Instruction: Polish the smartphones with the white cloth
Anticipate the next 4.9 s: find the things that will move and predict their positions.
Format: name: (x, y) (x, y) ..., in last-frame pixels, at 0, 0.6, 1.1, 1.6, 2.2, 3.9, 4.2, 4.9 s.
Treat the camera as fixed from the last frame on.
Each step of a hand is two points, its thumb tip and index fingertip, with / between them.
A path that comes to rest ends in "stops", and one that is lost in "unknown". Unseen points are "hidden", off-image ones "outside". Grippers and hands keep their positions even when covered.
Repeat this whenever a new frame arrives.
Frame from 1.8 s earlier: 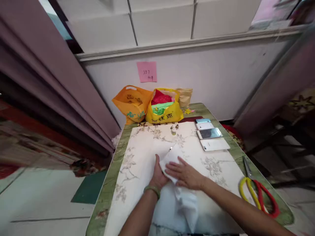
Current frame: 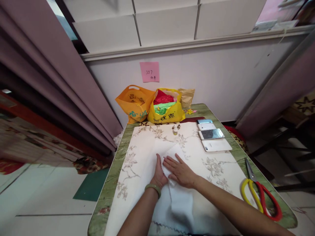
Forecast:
white cloth: (179, 191) (178, 191) (178, 191) (177, 192) (180, 187) (189, 186) (188, 187) (184, 191)
gold smartphone with white front: (170, 164) (171, 165) (171, 164) (170, 164) (170, 163) (174, 160) (176, 156) (172, 165)
left hand: (161, 153)/(173, 153) (161, 154)/(173, 153) (161, 154)/(173, 153) (163, 154)/(174, 153) (169, 159)/(173, 156) (176, 166)/(176, 150) (177, 164)/(176, 150) (174, 170)/(173, 163)
right hand: (169, 170)/(164, 157) (173, 167)/(170, 154) (175, 167)/(171, 155) (173, 171)/(169, 158) (188, 209)/(186, 208) (195, 149)/(190, 151) unknown

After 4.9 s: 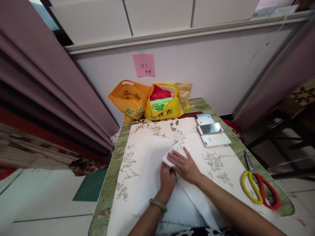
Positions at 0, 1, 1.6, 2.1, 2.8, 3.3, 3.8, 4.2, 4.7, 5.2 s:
white cloth: (186, 189) (185, 186) (185, 182) (184, 182) (181, 185) (181, 188) (181, 184) (180, 184) (180, 183) (180, 186)
gold smartphone with white front: (172, 163) (174, 160) (171, 159) (170, 151) (172, 156) (169, 161) (171, 155) (171, 153) (171, 153) (169, 159)
left hand: (175, 167)/(173, 160) (176, 165)/(174, 158) (174, 169)/(163, 156) (167, 161)/(165, 162) (169, 165)/(171, 157) (169, 165)/(170, 159) stops
right hand: (176, 164)/(169, 155) (181, 148)/(177, 141) (204, 144)/(199, 147) (198, 143)/(197, 150) (179, 150)/(174, 141) (172, 160)/(165, 153) (178, 145)/(174, 139) (179, 143)/(176, 146) (179, 142)/(175, 143) (173, 157)/(166, 150)

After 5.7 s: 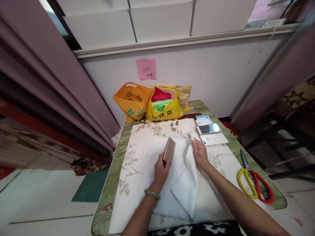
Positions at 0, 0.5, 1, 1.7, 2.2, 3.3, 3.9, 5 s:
white cloth: (183, 178) (182, 181) (181, 183) (181, 182) (182, 181) (181, 181) (185, 178) (177, 185)
gold smartphone with white front: (169, 152) (169, 153) (166, 160) (167, 160) (169, 154) (168, 159) (168, 156) (162, 167)
left hand: (169, 159)/(168, 154) (172, 162)/(162, 152) (173, 164)/(164, 153) (172, 163)/(163, 153) (172, 163)/(164, 153) (171, 165)/(164, 154) (169, 166)/(160, 156) (168, 171)/(162, 160)
right hand: (193, 142)/(190, 139) (178, 148)/(175, 143) (171, 161)/(168, 150) (172, 159)/(167, 150) (176, 153)/(172, 145) (175, 167)/(168, 157) (189, 147)/(189, 150) (161, 164)/(162, 158)

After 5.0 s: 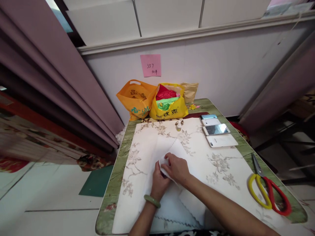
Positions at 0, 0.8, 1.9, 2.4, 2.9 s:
white cloth: (182, 189) (188, 185) (191, 179) (192, 181) (192, 184)
gold smartphone with white front: (166, 169) (172, 164) (175, 156) (175, 152) (174, 152)
left hand: (172, 174)/(166, 162) (175, 172)/(167, 162) (171, 167)/(172, 166) (176, 153)/(173, 153) (178, 155)/(177, 150)
right hand: (165, 165)/(167, 159) (177, 155)/(178, 155) (200, 144)/(196, 144) (200, 146)/(199, 146) (201, 142)/(196, 143)

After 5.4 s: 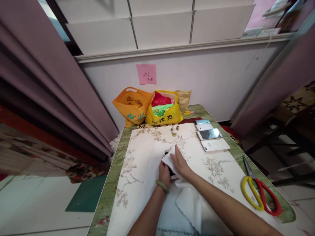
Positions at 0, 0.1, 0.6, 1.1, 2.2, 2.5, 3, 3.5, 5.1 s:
white cloth: (182, 190) (183, 189) (183, 202) (185, 195) (186, 190) (181, 192) (184, 190) (185, 191) (179, 193)
gold smartphone with white front: (171, 167) (173, 169) (169, 160) (168, 157) (171, 165) (167, 162) (170, 166) (170, 166) hidden
left hand: (171, 159)/(170, 154) (172, 159)/(169, 153) (167, 159)/(170, 157) (169, 158)/(168, 154) (169, 163)/(171, 157) (159, 160)/(169, 158) stops
right hand: (172, 153)/(176, 145) (171, 149)/(174, 143) (176, 176)/(174, 161) (187, 160)/(188, 152) (183, 157)/(180, 150) (174, 182)/(166, 169) (172, 169)/(171, 153) (170, 167)/(168, 152) (168, 180)/(162, 169)

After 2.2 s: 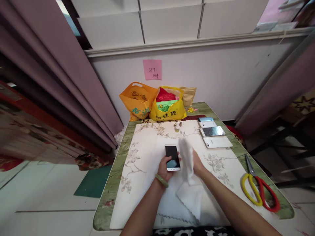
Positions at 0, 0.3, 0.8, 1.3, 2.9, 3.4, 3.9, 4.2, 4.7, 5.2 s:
white cloth: (186, 180) (181, 182) (184, 181) (184, 182) (179, 183) (182, 184) (183, 180) (182, 182) (183, 181) (186, 181)
left hand: (171, 156)/(173, 151) (161, 152)/(171, 151) stops
right hand: (184, 151)/(182, 144) (174, 173)/(168, 161) (173, 162)/(173, 147) (171, 160)/(170, 145) (169, 170)/(163, 160) (174, 166)/(172, 153) (173, 155)/(173, 143) (170, 163)/(168, 150) (171, 148)/(174, 144) (182, 141)/(182, 148)

